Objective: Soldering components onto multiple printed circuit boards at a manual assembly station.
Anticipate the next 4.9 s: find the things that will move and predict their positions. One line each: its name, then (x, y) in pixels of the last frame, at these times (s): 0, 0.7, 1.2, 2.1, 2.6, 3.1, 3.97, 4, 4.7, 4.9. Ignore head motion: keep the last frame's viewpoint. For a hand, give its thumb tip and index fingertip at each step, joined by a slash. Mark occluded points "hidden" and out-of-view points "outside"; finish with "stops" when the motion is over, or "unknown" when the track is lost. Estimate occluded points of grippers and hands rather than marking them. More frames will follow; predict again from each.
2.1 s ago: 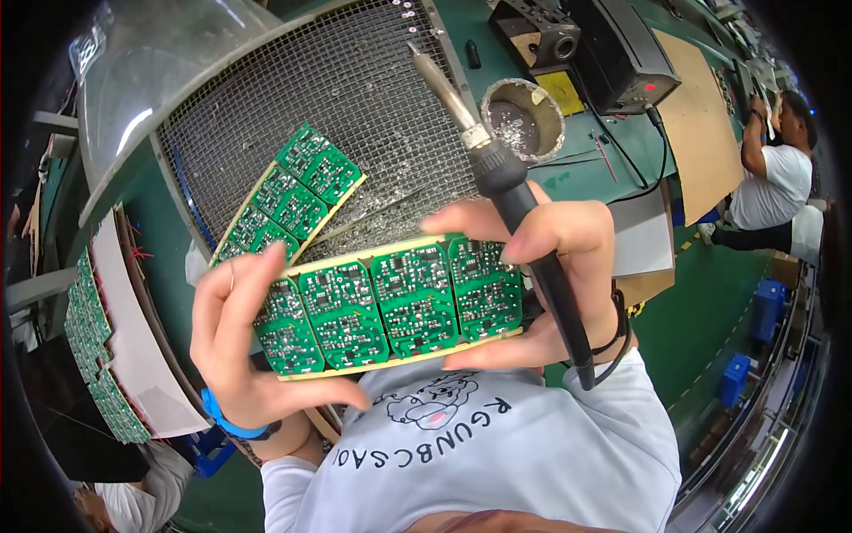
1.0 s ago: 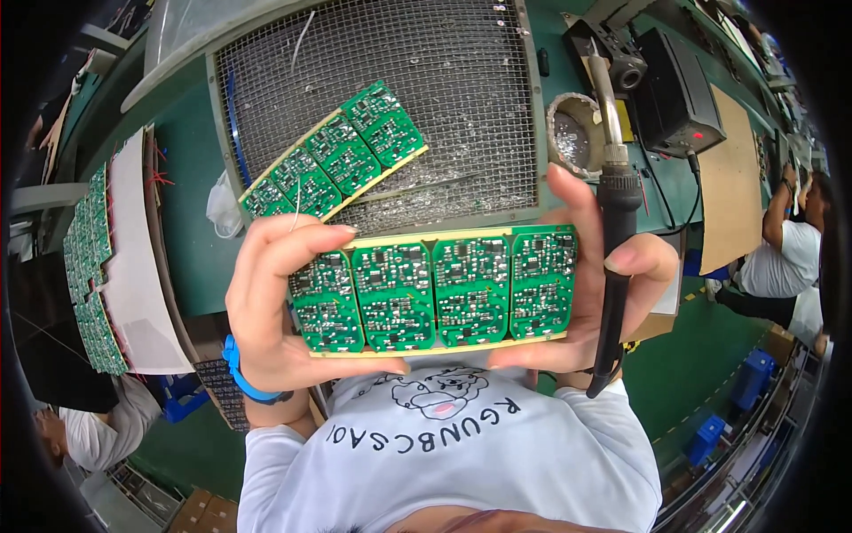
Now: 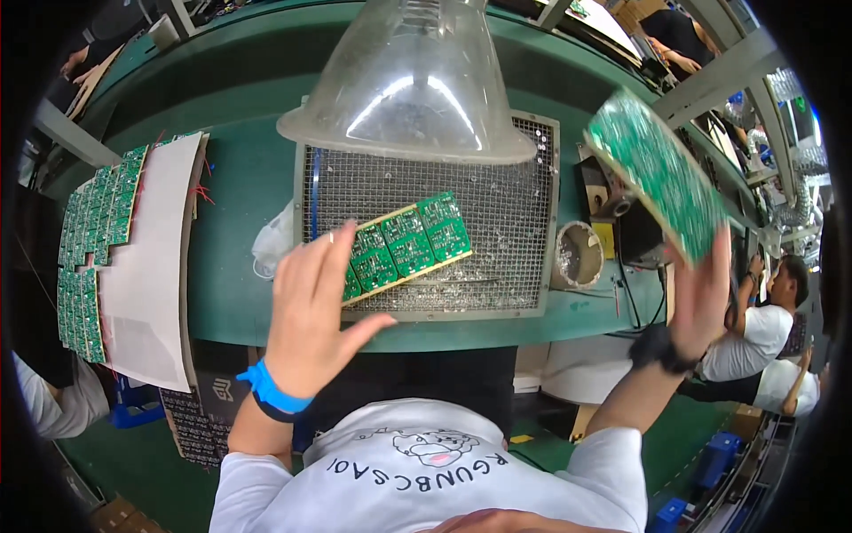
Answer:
green circuit board panel: (393, 249) (421, 259) (427, 254) stops
black-handled soldering iron: (622, 212) (641, 128) (619, 248) (580, 254) (580, 350) (563, 378) (565, 376) (562, 376) (612, 372) (610, 328)
thin silver solder wire: (332, 237) (369, 209) (379, 205) (509, 311) (418, 278) (396, 272) (366, 268) (362, 269) (378, 266) (408, 252)
left hand: (386, 323)/(359, 225) (383, 297)/(389, 219) (387, 287)/(405, 210) (448, 340)/(484, 311) (357, 314)/(393, 284) (334, 321)/(360, 287) (312, 325)/(330, 289) (312, 326)/(330, 290) (315, 327)/(336, 291) (336, 313)/(359, 280)
right hand: (720, 235)/(705, 204) (607, 117)/(611, 98) (639, 282)/(615, 255) (547, 295)/(584, 274) (596, 419)/(600, 390) (581, 445)/(602, 404) (600, 449)/(618, 406) (602, 449)/(620, 405) (609, 432)/(612, 418) (627, 386)/(643, 356)

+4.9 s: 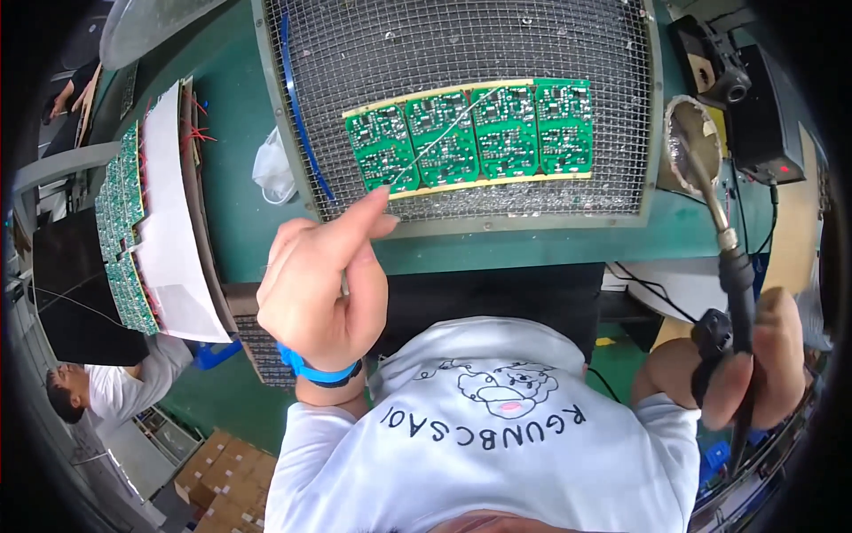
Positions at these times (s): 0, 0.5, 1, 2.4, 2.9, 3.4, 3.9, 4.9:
black-handled soldering iron: (736, 277) (717, 160) (737, 164) (687, 220) (645, 226) (641, 224) (651, 224) (645, 218)
thin silver solder wire: (442, 137) (611, 217) (490, 168) (528, 164) (534, 163) (541, 159) (477, 151) (481, 140)
left hand: (352, 238)/(370, 191) (483, 265)/(538, 225) (452, 215)/(464, 200) (454, 225)/(472, 212) (468, 219)/(475, 209) (483, 214)/(489, 199) (416, 215)/(424, 193) (416, 214)/(428, 188)
right hand: (736, 373)/(768, 342) (657, 222)/(709, 184) (704, 212)/(737, 187) (701, 242)/(705, 228) (641, 243)/(653, 226) (637, 242)/(649, 227) (659, 255)/(671, 228) (652, 259)/(666, 220)

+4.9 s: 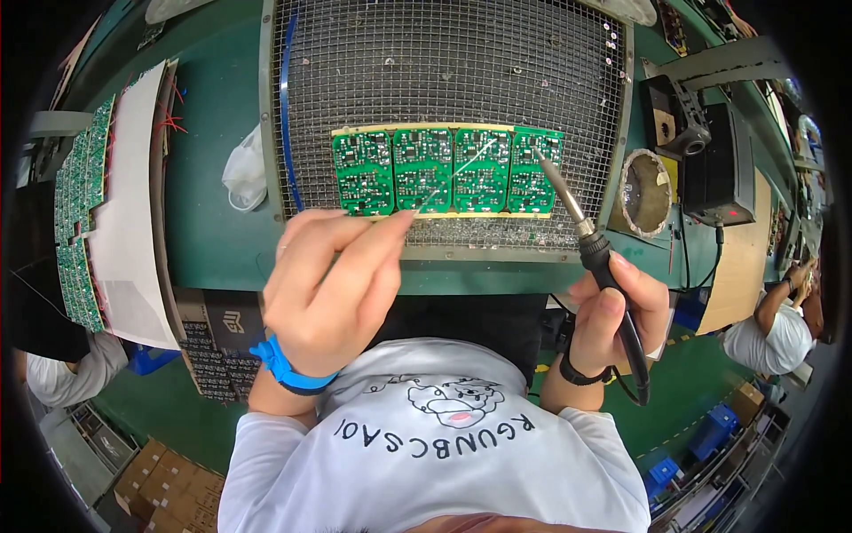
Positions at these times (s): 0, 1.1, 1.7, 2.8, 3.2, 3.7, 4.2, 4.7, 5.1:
black-handled soldering iron: (596, 256) (515, 258) (643, 249) (632, 266) (568, 248) (554, 251) (583, 270) (643, 253) (657, 251)
thin silver solder wire: (455, 175) (427, 178) (447, 175) (419, 189) (458, 187) (458, 183) (442, 184) (422, 173) (452, 178)
left hand: (384, 238)/(402, 215) (363, 240)/(376, 215) (378, 237)/(393, 214) (350, 256)/(364, 233) (393, 240)/(408, 221) (391, 236)/(406, 216) (372, 248)/(385, 225) (361, 241)/(370, 213) (390, 243)/(402, 215)
right hand: (601, 292)/(615, 259) (489, 292)/(526, 254) (635, 264)/(648, 253) (643, 298)/(647, 271) (588, 278)/(581, 252) (559, 282)/(569, 258) (613, 306)/(603, 268) (633, 262)/(649, 249) (649, 270)/(668, 263)

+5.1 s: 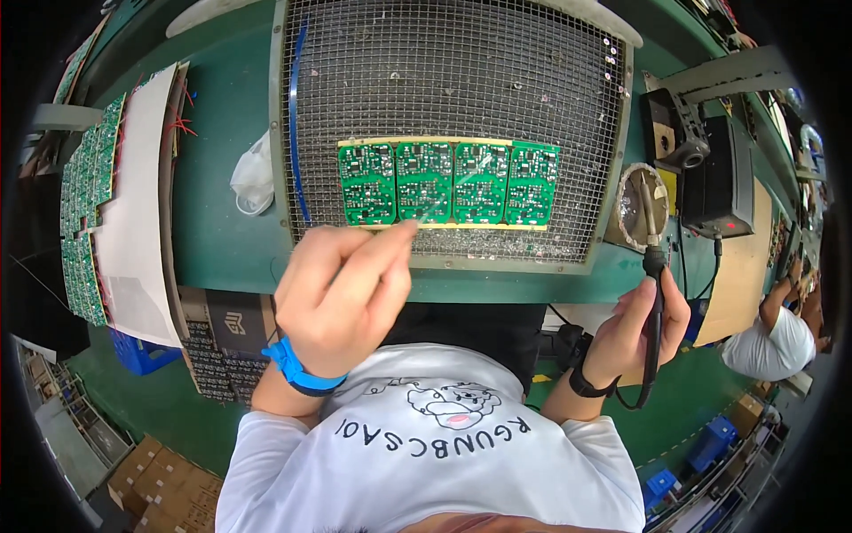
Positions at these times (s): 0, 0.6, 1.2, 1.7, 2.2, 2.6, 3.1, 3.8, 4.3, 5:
black-handled soldering iron: (654, 263) (641, 256) (563, 276) (506, 270) (562, 280) (642, 261) (647, 257) (649, 260) (636, 263) (505, 258)
thin silver solder wire: (453, 189) (399, 203) (405, 203) (412, 201) (323, 178) (360, 193) (373, 180) (385, 228) (330, 210) (355, 193)
left hand: (392, 251)/(403, 224) (337, 255)/(341, 235) (347, 254)/(345, 238) (358, 249)/(362, 229) (295, 242)/(291, 221) (317, 243)/(318, 222) (329, 240)/(329, 219) (346, 270)/(349, 251) (294, 257)/(291, 241) (306, 250)/(304, 233)
right hand: (645, 281)/(664, 274) (642, 271)/(653, 263) (560, 305)/(588, 279) (492, 294)/(516, 272) (548, 305)/(579, 290) (643, 279)/(654, 270) (642, 275)/(658, 267) (644, 280)/(660, 270) (629, 289)/(648, 277) (499, 297)/(526, 265)

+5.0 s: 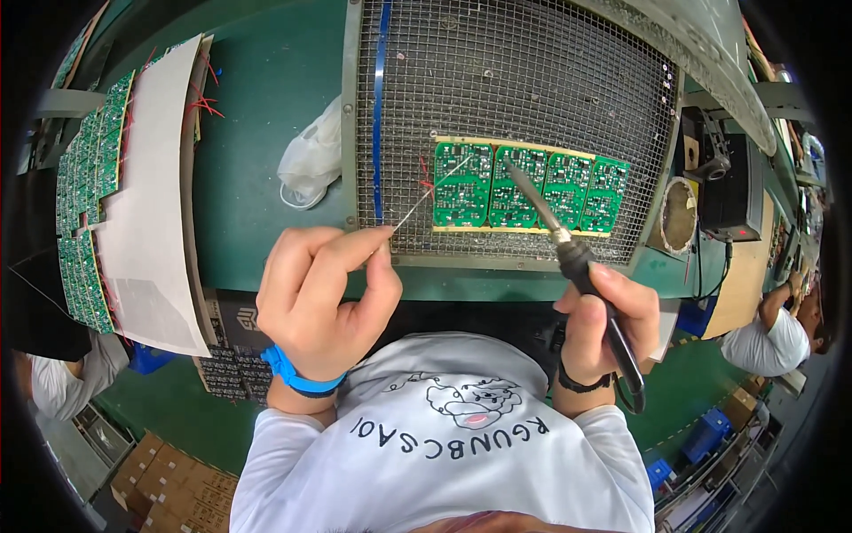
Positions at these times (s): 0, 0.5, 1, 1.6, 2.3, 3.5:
black-handled soldering iron: (576, 263) (542, 256) (535, 256) (664, 273) (597, 276) (648, 277)
thin silver solder wire: (431, 191) (431, 194) (430, 198) (402, 207) (433, 200) (377, 185)
right hand: (569, 298)/(596, 270) (532, 287)/(557, 262) (525, 294)/(554, 266) (678, 315)/(677, 284) (594, 314)/(620, 287) (650, 308)/(665, 292)

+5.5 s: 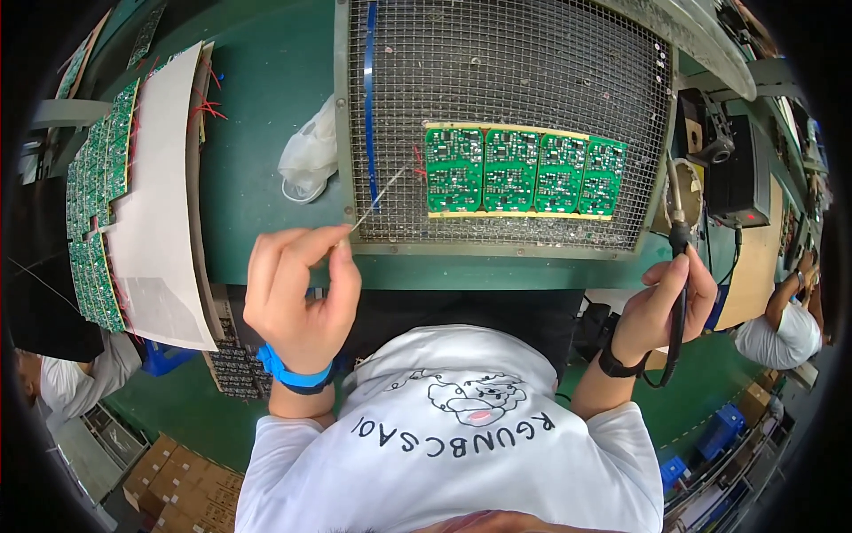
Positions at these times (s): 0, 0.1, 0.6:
black-handled soldering iron: (679, 240) (676, 233) (666, 191)
thin silver solder wire: (377, 199) (358, 184) hidden
left hand: (335, 246)/(337, 228) (319, 243)/(324, 218) (413, 229)/(392, 160)
right hand: (680, 258)/(687, 247) (675, 251)/(685, 239) (606, 216)/(643, 198)

